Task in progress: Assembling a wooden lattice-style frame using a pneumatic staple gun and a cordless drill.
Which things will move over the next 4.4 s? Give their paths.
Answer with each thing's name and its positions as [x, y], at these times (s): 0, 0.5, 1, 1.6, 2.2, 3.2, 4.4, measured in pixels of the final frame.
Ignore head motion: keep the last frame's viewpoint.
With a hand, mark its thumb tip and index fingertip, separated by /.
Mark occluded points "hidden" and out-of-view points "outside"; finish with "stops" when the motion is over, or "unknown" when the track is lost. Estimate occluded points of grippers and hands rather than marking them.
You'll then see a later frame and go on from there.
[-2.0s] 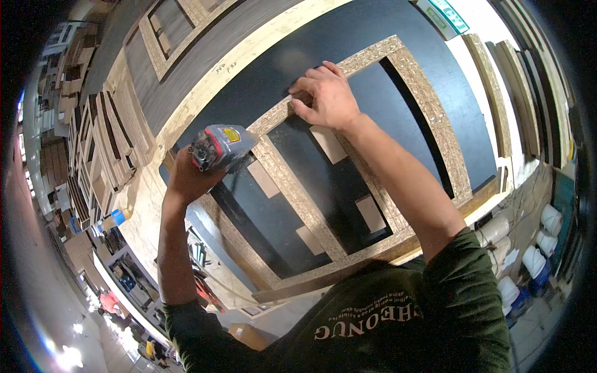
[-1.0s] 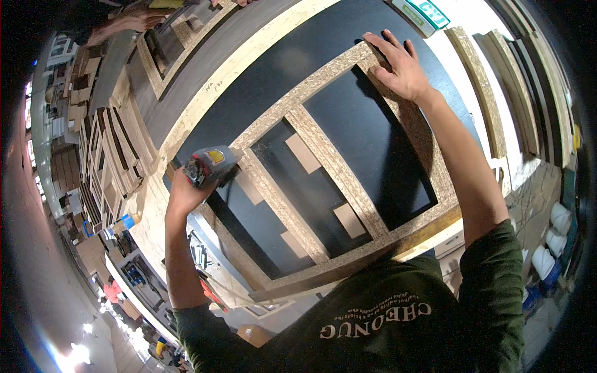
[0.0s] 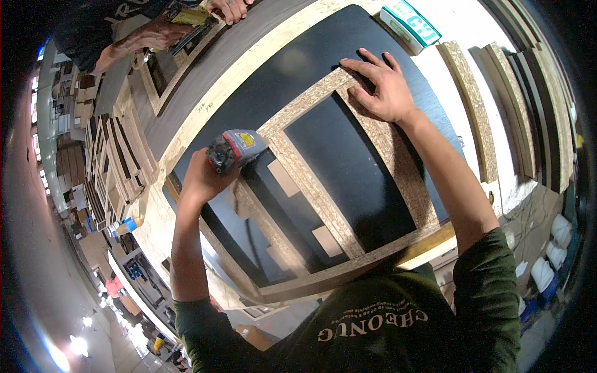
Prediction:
grey pneumatic staple gun: [234, 151] [233, 146] [239, 145] [238, 136] [304, 80] [258, 159] [217, 283]
assembled wooden lattice frame: [298, 200] [298, 200] [298, 200] [298, 200] [298, 200] [298, 200] [180, 307]
left hand: [239, 168]/[232, 155] [235, 165]/[229, 150] [237, 164]/[233, 151] [238, 157]/[236, 137] [296, 109]/[288, 92] [255, 183]/[245, 167] [138, 316]/[132, 322]
right hand: [356, 88]/[346, 63] [357, 89]/[345, 64] [358, 90]/[344, 63] [360, 90]/[347, 63] [360, 102]/[341, 63] [352, 102]/[343, 48] unknown

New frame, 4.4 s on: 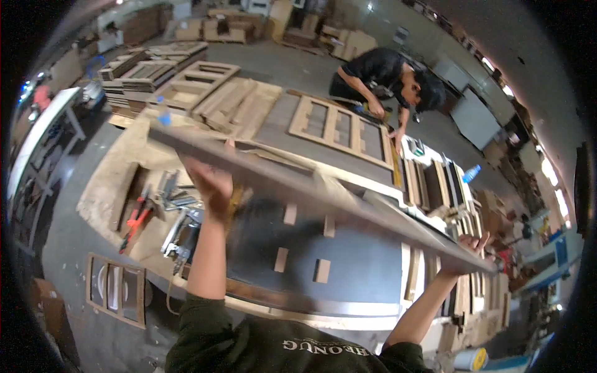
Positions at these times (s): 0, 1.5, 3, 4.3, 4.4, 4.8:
assembled wooden lattice frame: [322, 194] [115, 290] hidden hidden hidden hidden
narrow curved wooden slat: hidden hidden hidden [409, 259] [390, 264] [336, 241]
narrow curved wooden slat: hidden hidden hidden [411, 262] [399, 264] [373, 247]
left hand: [231, 146]/[199, 133] [114, 318]/[112, 322] [335, 309]/[334, 307] [412, 286]/[405, 279] [395, 283]/[387, 276] [343, 268]/[331, 249]
right hand: [487, 259]/[479, 227] [127, 288]/[130, 286] [368, 353]/[372, 350] [403, 305]/[398, 301] [395, 302]/[390, 299] [374, 281]/[370, 279]

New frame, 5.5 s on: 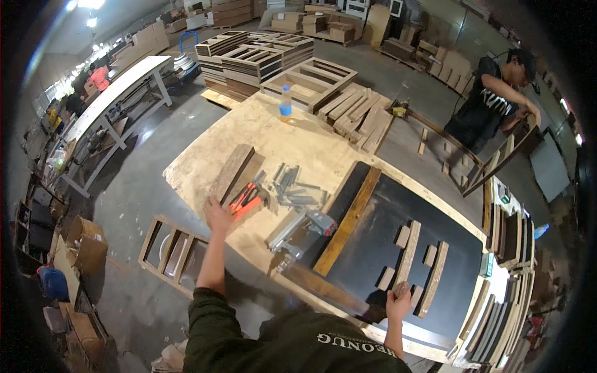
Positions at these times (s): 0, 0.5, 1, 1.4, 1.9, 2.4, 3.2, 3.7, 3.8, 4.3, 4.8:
wide curved wooden slat: [243, 180] [263, 190] [417, 265] [449, 281] [449, 287] [450, 293] stops
wide curved wooden slat: [230, 173] [256, 175] [371, 227] [365, 230] [357, 223] hidden hidden hidden [367, 233] stops
long wooden rail: hidden hidden hidden hidden hidden [512, 344] [510, 330] [507, 353] [508, 348] [478, 282] [416, 246]
long wooden rail: hidden hidden hidden hidden hidden [509, 344] [509, 334] [508, 358] [509, 357] [503, 304] [525, 309]
left hand: [228, 208]/[216, 194] [246, 223]/[246, 213] [353, 265]/[349, 239] [340, 255]/[342, 232] [336, 245]/[341, 225] [363, 256]/[350, 231] [424, 336]/[432, 326] [439, 347]/[450, 334] [452, 357]/[463, 344] [473, 330]/[470, 323] [407, 255]/[417, 244]
right hand: [391, 294]/[408, 283] [340, 256]/[351, 240] [400, 277]/[412, 274] [433, 299]/[448, 294] [429, 305]/[445, 300] [472, 365]/[477, 364] [486, 369]/[486, 371] outside outside [472, 363]/[464, 358] [466, 344]/[467, 339]

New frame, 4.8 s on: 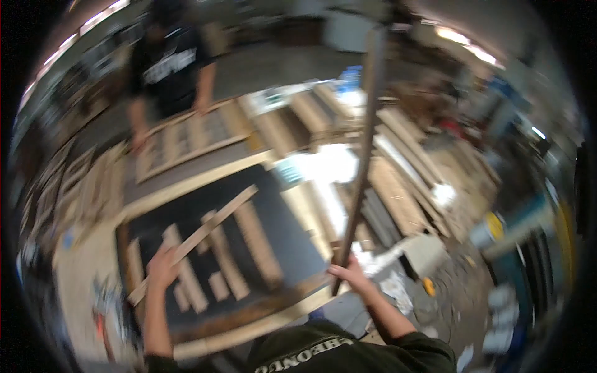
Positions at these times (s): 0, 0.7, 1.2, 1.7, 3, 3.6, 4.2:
wide curved wooden slat: [136, 270] [136, 270] [136, 270] [136, 270] [143, 285] [142, 281] [142, 289]
long wooden rail: [194, 241] [209, 202] [200, 197] stops
long wooden rail: [364, 163] [278, 281] [233, 327] [227, 302] [213, 315] [213, 314] [226, 313]
left hand: [177, 264]/[175, 248] [177, 218]/[170, 202] [183, 339]/[179, 326] [184, 326]/[180, 316] [160, 300]/[145, 282] [159, 307]/[149, 287] [152, 316]/[146, 304]
right hand: [326, 269]/[329, 258] [307, 347]/[319, 340] [274, 329]/[279, 314] [261, 294]/[261, 280] [256, 305]/[256, 290] [245, 332]/[243, 323] [179, 336]/[174, 325]

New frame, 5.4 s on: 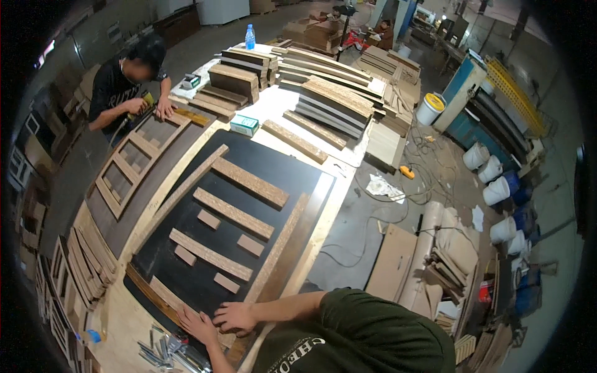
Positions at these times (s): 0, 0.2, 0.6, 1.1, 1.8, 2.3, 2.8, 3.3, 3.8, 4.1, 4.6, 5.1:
grey pneumatic staple gun: [184, 350] [184, 350] [180, 345] [181, 349] [197, 370] [216, 364] [225, 361] [224, 360] [227, 358] [230, 363] [239, 371] [230, 362]
left hand: [200, 313]/[183, 306] [190, 320]/[176, 314] [192, 344]/[176, 351] [195, 346]/[178, 355] outside/[197, 370] [223, 372]/[207, 359] [233, 372]/[214, 357] [232, 372]/[214, 358] [232, 369]/[216, 356] outside/[221, 361] outside outside/[216, 365]

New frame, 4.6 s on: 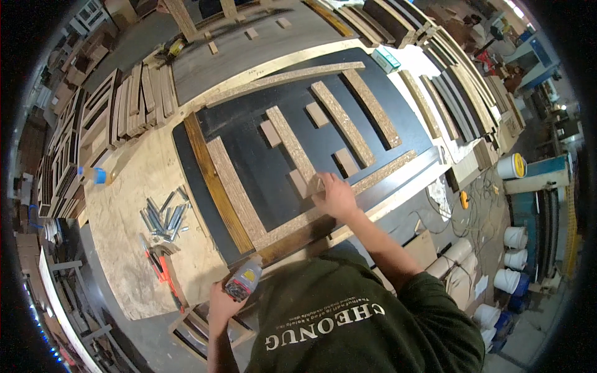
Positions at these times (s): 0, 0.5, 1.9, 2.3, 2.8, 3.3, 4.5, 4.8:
grey pneumatic staple gun: [243, 279] [243, 265] [300, 221] [305, 220] [292, 243] [316, 226] [354, 187] [350, 186]
narrow curved wooden slat: [343, 123] [343, 123] [343, 123] [343, 123] [339, 120] [338, 132] stops
left hand: [248, 295]/[231, 276] [245, 283]/[226, 261] [306, 235]/[290, 221] [313, 231]/[297, 220] [299, 256]/[286, 239] [327, 240]/[306, 222] [355, 201]/[352, 187] [352, 200]/[349, 186]
right hand: [318, 195]/[320, 174] [329, 208]/[317, 179] [330, 212]/[311, 184] [328, 212]/[309, 186] [348, 187]/[343, 153] [361, 192]/[351, 163] [367, 189]/[351, 164] [365, 189]/[349, 163]

